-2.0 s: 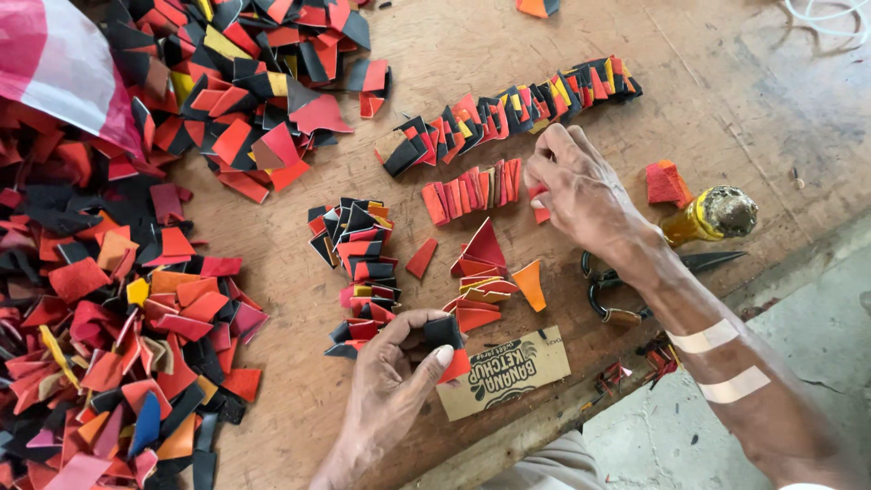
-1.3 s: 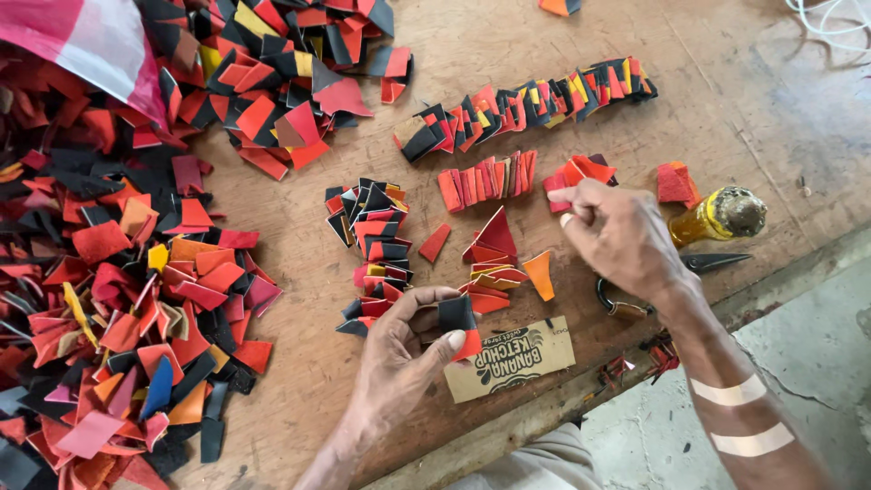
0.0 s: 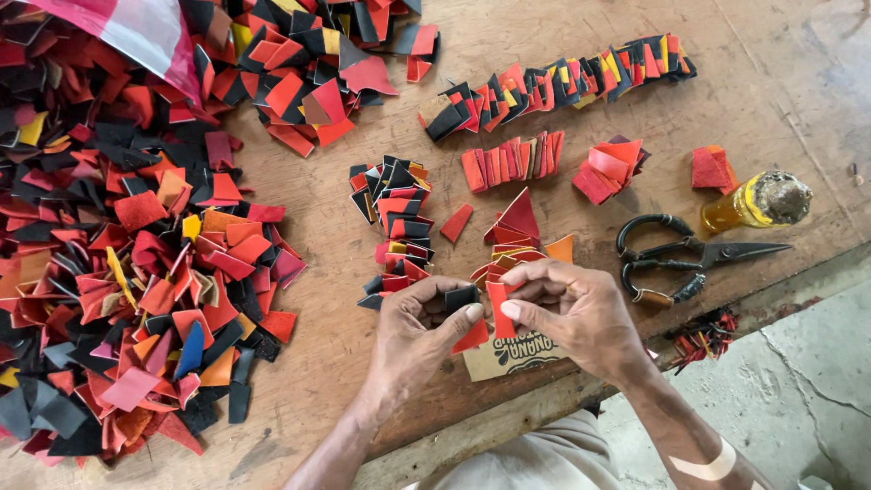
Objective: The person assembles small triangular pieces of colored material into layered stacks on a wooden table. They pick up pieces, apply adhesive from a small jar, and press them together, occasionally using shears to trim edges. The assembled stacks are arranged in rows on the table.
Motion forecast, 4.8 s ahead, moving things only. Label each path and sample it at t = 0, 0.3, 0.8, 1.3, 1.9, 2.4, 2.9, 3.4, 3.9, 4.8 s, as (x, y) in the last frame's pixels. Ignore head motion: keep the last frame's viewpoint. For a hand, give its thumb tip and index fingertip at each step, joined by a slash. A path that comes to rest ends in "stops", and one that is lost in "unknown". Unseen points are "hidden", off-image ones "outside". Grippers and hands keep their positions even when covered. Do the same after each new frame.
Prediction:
black and red leather patch: (465, 316) (465, 314) (468, 307) (468, 302) (465, 298) (463, 298) (464, 299) (461, 307) stops
narrow red leather strip: (501, 309) (497, 311) (500, 302) (498, 299) (495, 298) (495, 296) (491, 298) (486, 307) (491, 306) (483, 306)
left hand: (477, 311)/(476, 295) (476, 310)/(475, 294) (484, 325)/(480, 287) (485, 330)/(474, 280) (483, 324)/(465, 270) (478, 317)/(466, 268) (476, 316)/(464, 274) (477, 323)/(467, 277) (478, 318)/(475, 282) (470, 316)/(460, 280)
right hand: (513, 310)/(508, 280) (508, 309)/(503, 283) (508, 304)/(504, 277) (506, 313)/(501, 269) (498, 318)/(495, 269) (499, 316)/(497, 264) (498, 315)/(498, 253) (496, 322)/(487, 281) (501, 314)/(496, 298) (492, 318)/(487, 299)

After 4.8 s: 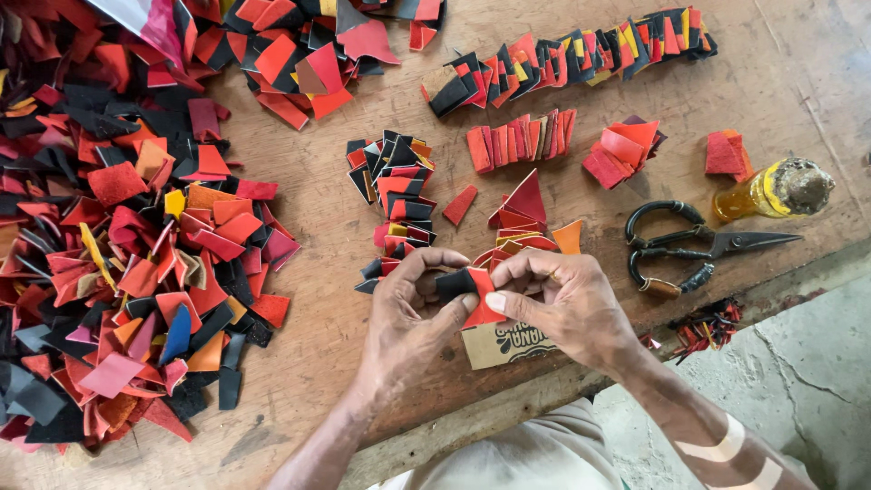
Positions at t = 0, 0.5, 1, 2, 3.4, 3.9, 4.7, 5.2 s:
black and red leather patch: (461, 294) (464, 294) (461, 291) (465, 296) (473, 333) (523, 334) (521, 333) (546, 327)
narrow red leather strip: (486, 291) (493, 293) (488, 293) (490, 303) (494, 310) (546, 329) (540, 324) (573, 310)
left hand: (472, 301)/(463, 263) (474, 297)/(466, 260) (469, 289)/(468, 260) (475, 291)/(473, 287) (475, 290)/(477, 295) (473, 287)/(469, 262) (509, 346)/(512, 306) (469, 312)/(477, 274)
right hand: (494, 303)/(489, 284) (498, 294)/(493, 277) (492, 291)/(488, 278) (491, 286)/(485, 277) (498, 325)/(493, 304) (555, 342)/(554, 320) (557, 340)/(557, 309) (561, 331)/(557, 293)

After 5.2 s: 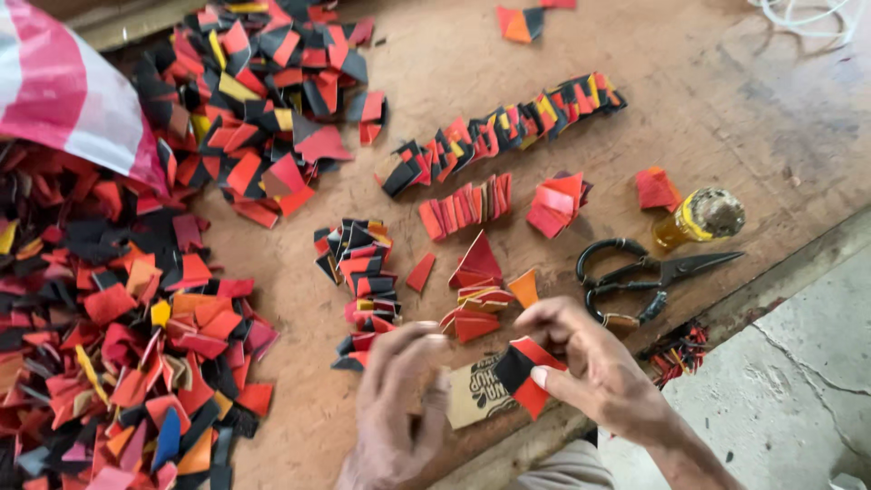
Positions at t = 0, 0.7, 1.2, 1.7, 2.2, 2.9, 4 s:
red and dark gray leather patch: (350, 361) (350, 361) (374, 375) (375, 375) (425, 332) (428, 349) (411, 358)
orange leather piece: (524, 287) (524, 287) (524, 287) (524, 287) (545, 288) (522, 316) (526, 286)
left hand: (438, 377)/(436, 341) (342, 330)/(329, 313) (367, 389)/(373, 371) (375, 382)/(368, 351) (376, 324)/(414, 308) (423, 351)/(421, 320) (403, 350)/(408, 337)
right hand: (534, 380)/(523, 344) (566, 298)/(555, 277) (574, 304)/(563, 282) (549, 306)/(538, 270) (547, 288)/(550, 264) (535, 321)/(531, 287) (558, 224)/(554, 209)

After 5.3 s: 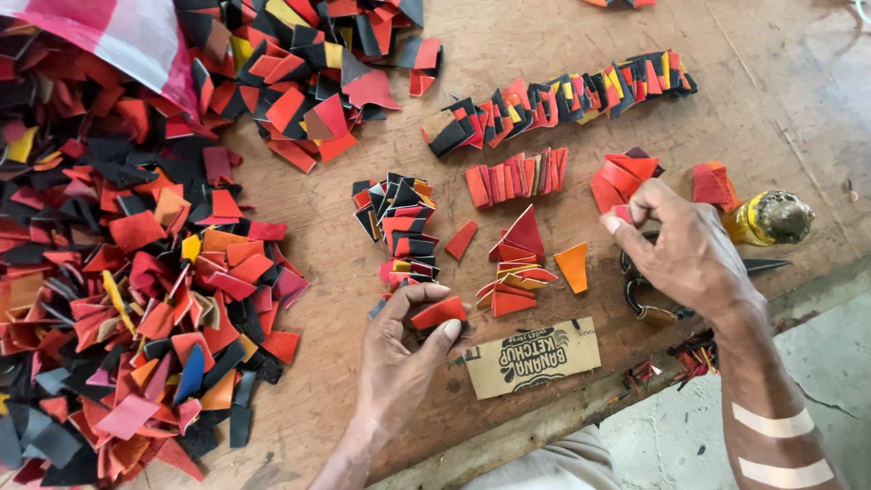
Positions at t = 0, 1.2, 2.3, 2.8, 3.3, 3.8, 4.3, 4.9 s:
pinkish-red leather rectangle: (622, 215) (484, 311) hidden (591, 226) stops
red suede leather rectangle: (478, 188) (478, 188) (478, 188) (474, 189) (469, 203) (467, 229) stops
left hand: (451, 322)/(446, 295) (447, 323)/(454, 297) (396, 298)/(432, 278) (400, 299)/(437, 282) (400, 300)/(439, 285) (407, 298)/(440, 284) stops
right hand: (613, 220)/(640, 219) (498, 317)/(491, 286) (530, 184)/(519, 165) (480, 194)/(483, 175) (467, 190)/(465, 185) (522, 129)/(499, 120) (498, 194)/(486, 172) (502, 179)/(491, 176)

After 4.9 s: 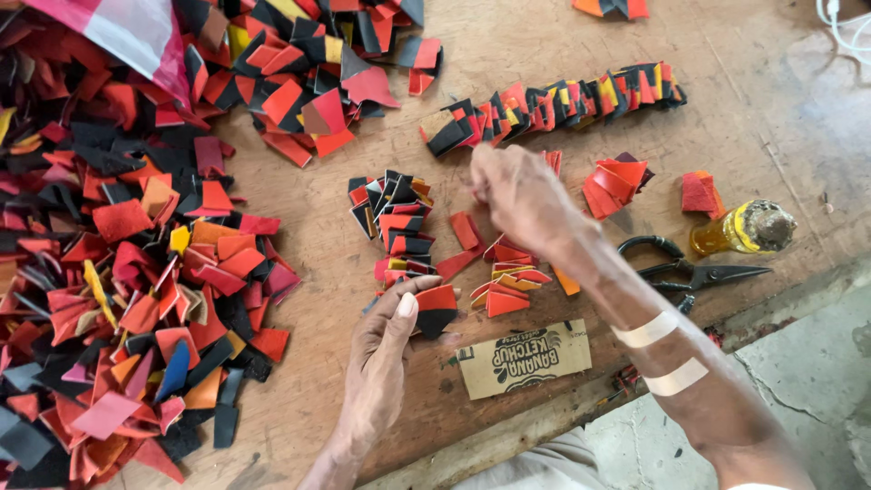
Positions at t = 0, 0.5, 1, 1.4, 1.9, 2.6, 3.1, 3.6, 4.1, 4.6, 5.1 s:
red and dark gray leather patch: (435, 309) (437, 310) (440, 308) (433, 306) (434, 307) (432, 301) (428, 298) (415, 294) (424, 301) stops
dark red leather piece: (475, 179) (472, 173) (450, 174) stops
bright red leather strip: hidden hidden hidden (488, 179) (500, 143) (503, 179) (468, 297) (487, 207) (477, 205) stops
red leather trapezoid: hidden hidden hidden hidden hidden hidden hidden hidden (497, 184) (497, 183) (521, 158)
left hand: (403, 300)/(435, 282) (407, 299)/(438, 283) (407, 296)/(439, 280) (390, 287)/(436, 277) (392, 286)/(438, 277) (390, 288)/(434, 272) (435, 307)/(435, 271) (426, 304)/(421, 271) (434, 310)/(430, 276) (433, 313)/(429, 277) (427, 309)/(429, 275)
right hand: (497, 182)/(486, 178) (480, 162)/(484, 157) (494, 193)/(495, 165) (504, 182)/(502, 179) (505, 149)/(513, 144) (511, 180)/(518, 147) (481, 287)/(475, 266) (497, 197)/(493, 185) (501, 162)/(498, 154) (507, 187)/(510, 170) (518, 159)/(527, 161)

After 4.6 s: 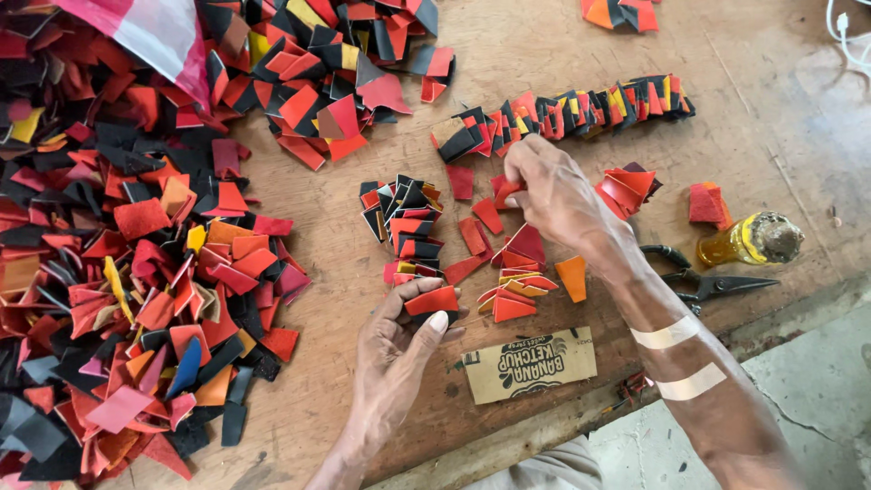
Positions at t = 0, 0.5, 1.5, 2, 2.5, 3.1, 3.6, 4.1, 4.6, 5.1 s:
red leather trapezoid: (506, 191) (530, 166) (467, 303) (467, 302) (467, 301) (466, 302) (471, 305) stops
right hand: (516, 195)/(519, 178) (527, 168)/(536, 170) (478, 311)/(472, 283) (476, 311)/(468, 283) (475, 308)/(469, 282) (468, 323)/(467, 292) (479, 315)/(470, 292) (488, 298)/(473, 286) (478, 317)/(471, 297) (481, 315)/(475, 298)

